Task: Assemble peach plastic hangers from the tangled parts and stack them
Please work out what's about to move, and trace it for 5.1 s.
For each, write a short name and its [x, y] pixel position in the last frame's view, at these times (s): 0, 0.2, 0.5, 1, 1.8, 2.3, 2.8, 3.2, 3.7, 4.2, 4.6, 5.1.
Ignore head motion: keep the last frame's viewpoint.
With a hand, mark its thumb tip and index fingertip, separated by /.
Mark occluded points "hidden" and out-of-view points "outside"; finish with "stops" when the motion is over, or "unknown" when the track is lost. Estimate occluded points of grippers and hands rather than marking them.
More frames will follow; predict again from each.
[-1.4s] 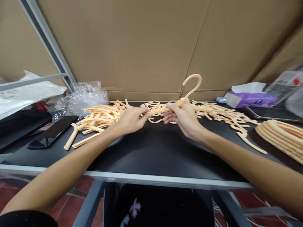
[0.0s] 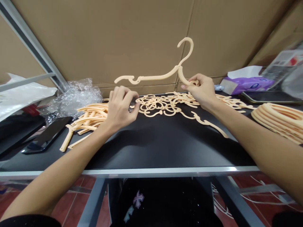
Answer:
peach folding hanger: [177, 68] [176, 69] [159, 86] [154, 93] [148, 116] [147, 116] [147, 115] [150, 112] [150, 112] [152, 112] [154, 115] [159, 126]
left hand: [137, 103]/[137, 97] [135, 101]/[132, 92] [144, 108]/[141, 95] [133, 99]/[127, 87] [145, 109]/[143, 92] [146, 107]/[134, 83] [148, 108]/[139, 92] [149, 110]/[149, 100] [152, 110]/[151, 102] [154, 125]/[151, 100] [148, 124]/[151, 101] [153, 135]/[161, 107]
right hand: [181, 87]/[186, 85] [180, 88]/[183, 85] [171, 98]/[173, 94] [171, 103]/[170, 99] [166, 113]/[159, 113] [166, 113]/[159, 113] [163, 111]/[155, 108] [158, 113]/[151, 109] [159, 114]/[154, 111] [156, 116]/[153, 112] [154, 118]/[149, 109] [163, 133]/[164, 127]

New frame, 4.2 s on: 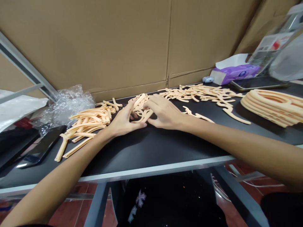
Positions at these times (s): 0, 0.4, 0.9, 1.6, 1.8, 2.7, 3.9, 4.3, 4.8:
peach folding hanger: [142, 112] [144, 115] [150, 126] [235, 112] [227, 113] [247, 119] hidden [232, 114] [232, 114]
left hand: [147, 125]/[141, 100] [141, 125]/[141, 102] [146, 135]/[151, 107] [155, 134]/[155, 112] [155, 134]/[155, 112] [155, 135]/[156, 113] [152, 130]/[154, 114] [114, 104]/[118, 103] [105, 122]/[111, 118]
right hand: [148, 116]/[144, 113] [146, 119]/[139, 110] [155, 132]/[156, 126] [234, 120]/[246, 118] [224, 118]/[238, 116] [253, 126]/[257, 127] [188, 115]/[194, 115] [157, 115]/[160, 116] [162, 110]/[163, 115]

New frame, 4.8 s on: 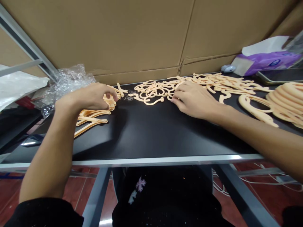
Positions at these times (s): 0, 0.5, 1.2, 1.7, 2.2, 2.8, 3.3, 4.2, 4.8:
peach hanger arm: hidden [110, 100] [116, 83] [143, 96] [160, 110] [168, 113] stops
peach hanger hook: hidden hidden hidden hidden hidden [172, 98] [170, 99] [169, 102] [165, 105]
left hand: [108, 107]/[115, 104] [111, 107]/[116, 107] [125, 83]/[125, 82] [137, 85]/[129, 84] [154, 99]/[142, 98] [160, 115]/[153, 115] [159, 116]/[153, 115] [160, 116]/[155, 116] [158, 116]/[155, 117]
right hand: [172, 99]/[171, 104] [176, 89]/[175, 93] [178, 85]/[177, 89] [180, 80]/[179, 86] [181, 75]/[180, 83] [173, 84]/[173, 91] [171, 87]/[170, 93] [169, 93]/[168, 97] [166, 100]/[164, 96]

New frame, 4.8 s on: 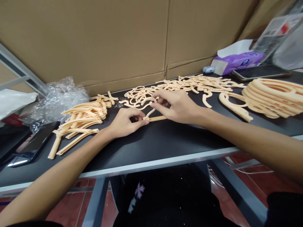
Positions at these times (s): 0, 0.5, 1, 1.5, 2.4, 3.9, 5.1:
peach hanger arm: [158, 119] [158, 118] [156, 118] [156, 118] [156, 118] [157, 120] [154, 97]
peach hanger hook: [153, 110] [153, 110] [152, 109] [153, 109] [153, 109] [140, 90] [146, 102]
left hand: [148, 121]/[146, 122] [148, 122]/[146, 121] [147, 120]/[145, 121] [147, 120]/[145, 122] [148, 119]/[144, 121] [141, 109]/[138, 107] [150, 117]/[147, 113]
right hand: [153, 105]/[151, 102] [154, 105]/[151, 101] [153, 105]/[150, 100] [154, 104]/[151, 102] [155, 102]/[151, 102] [150, 121]/[158, 123] [149, 111]/[155, 116]

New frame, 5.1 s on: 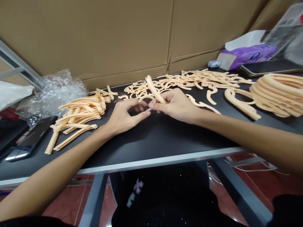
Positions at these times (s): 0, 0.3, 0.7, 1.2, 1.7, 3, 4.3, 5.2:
peach hanger arm: [155, 92] [152, 95] [153, 94] [149, 96] [148, 93] [161, 95] [163, 97] [164, 99]
peach hanger hook: [147, 97] [144, 101] [143, 99] [128, 97] [130, 99] [137, 104] [141, 110] [138, 109]
left hand: [150, 113]/[147, 109] [150, 113]/[150, 105] [149, 116]/[149, 109] [140, 109]/[133, 90] [139, 109]/[137, 97] [143, 114]/[141, 106] [146, 116]/[147, 115] [143, 114]/[148, 108]
right hand: [149, 107]/[156, 113] [148, 110]/[157, 117] [147, 108]/[159, 114] [154, 102]/[151, 103] [150, 102]/[150, 101] [148, 100]/[155, 102] [153, 109]/[154, 102] [153, 110]/[154, 110]

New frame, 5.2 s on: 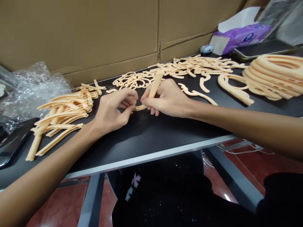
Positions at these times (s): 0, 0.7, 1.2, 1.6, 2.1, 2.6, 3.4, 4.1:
peach hanger arm: [153, 90] [157, 73] [148, 80] hidden hidden hidden hidden hidden
peach hanger hook: [127, 104] [118, 86] [136, 91] [121, 78] [120, 70] [85, 60] [105, 66] [117, 70]
peach hanger arm: [58, 139] [58, 139] [58, 139] [58, 139] [58, 139] [58, 139] [103, 119] [144, 60]
left hand: [133, 108]/[137, 102] [136, 104]/[127, 80] [144, 112]/[150, 99] [129, 101]/[133, 99] [126, 96]/[124, 100] [98, 83]/[98, 87] [106, 89]/[108, 87] [124, 96]/[124, 97]
right hand: [142, 103]/[144, 103] [147, 82]/[151, 74] [140, 89]/[144, 93] [154, 72]/[152, 77] [156, 91]/[156, 95] [144, 105]/[141, 108] [116, 121]/[116, 117] [151, 73]/[154, 68]

